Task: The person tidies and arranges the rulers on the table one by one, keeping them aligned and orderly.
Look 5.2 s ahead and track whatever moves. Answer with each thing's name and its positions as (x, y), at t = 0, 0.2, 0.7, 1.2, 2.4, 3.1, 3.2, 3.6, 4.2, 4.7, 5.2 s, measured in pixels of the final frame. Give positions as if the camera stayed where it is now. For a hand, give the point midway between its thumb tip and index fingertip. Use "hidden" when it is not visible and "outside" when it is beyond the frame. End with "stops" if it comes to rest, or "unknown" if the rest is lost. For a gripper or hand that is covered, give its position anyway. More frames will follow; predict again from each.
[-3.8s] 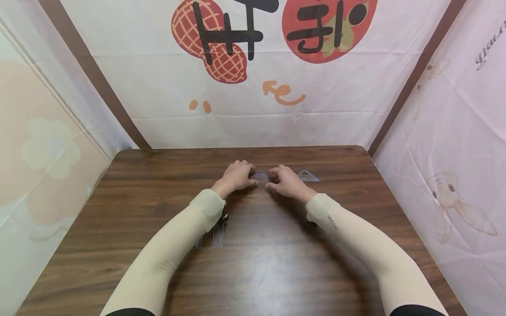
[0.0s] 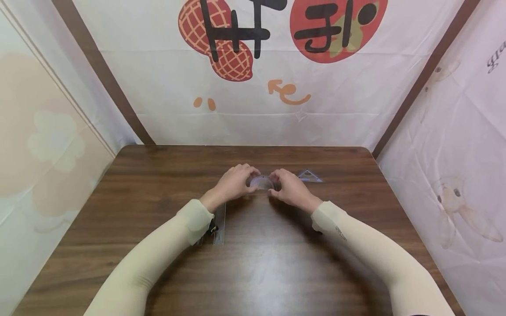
purple-tinted clear protractor: (262, 183) (262, 188) (259, 200) (257, 209) (248, 226) (246, 231) stops
left hand: (248, 182) (246, 186) (245, 199) (243, 208) (233, 226) (231, 230) stops
right hand: (260, 186) (259, 189) (259, 201) (256, 211) (247, 229) (245, 232) stops

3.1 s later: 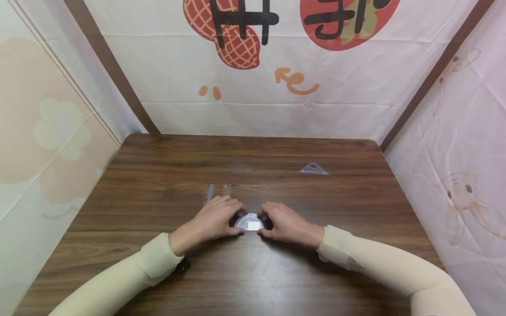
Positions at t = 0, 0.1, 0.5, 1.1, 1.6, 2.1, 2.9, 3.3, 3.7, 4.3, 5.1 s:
left hand: (235, 222) (234, 222) (234, 223) (233, 223) (233, 223) (233, 223) (231, 202) (225, 186) (223, 179) (223, 171) (223, 168)
right hand: (249, 224) (248, 225) (248, 225) (248, 226) (248, 226) (248, 226) (246, 209) (246, 196) (245, 188) (243, 179) (240, 173)

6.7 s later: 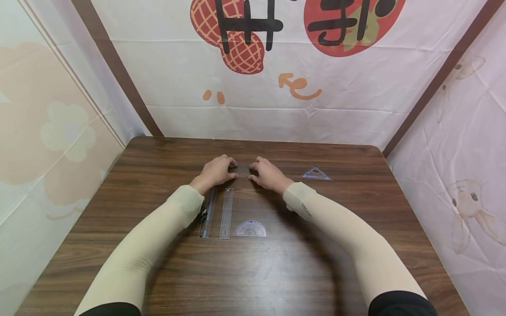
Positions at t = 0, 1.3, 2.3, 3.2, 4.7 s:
colorless clear protractor: (243, 171) (242, 170) (243, 171) (249, 174) (267, 186)
left hand: (227, 171) (227, 170) (230, 170) (236, 174) (254, 186)
right hand: (239, 173) (240, 172) (239, 174) (246, 176) (264, 187)

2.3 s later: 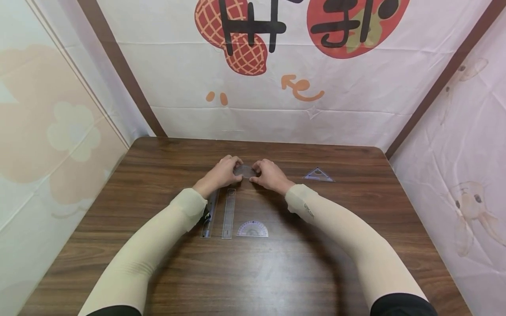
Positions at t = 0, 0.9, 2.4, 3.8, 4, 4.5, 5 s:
colorless clear protractor: (245, 171) (252, 175) (269, 186) (284, 209) (284, 213) (285, 219) (285, 224)
left hand: (233, 170) (239, 174) (256, 186) (270, 208) (270, 211) (271, 218) (270, 223)
right hand: (241, 174) (248, 176) (267, 188) (282, 211) (282, 215) (283, 221) (283, 226)

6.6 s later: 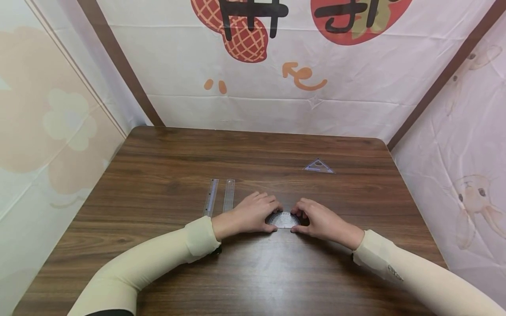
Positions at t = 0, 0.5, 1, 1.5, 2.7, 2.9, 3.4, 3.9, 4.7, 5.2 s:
left hand: (268, 219) (269, 219) (268, 219) (270, 216) (285, 181) (288, 178) (294, 171) (297, 168) stops
right hand: (282, 223) (282, 223) (281, 223) (282, 220) (304, 189) (307, 185) (314, 177) (317, 173) stops

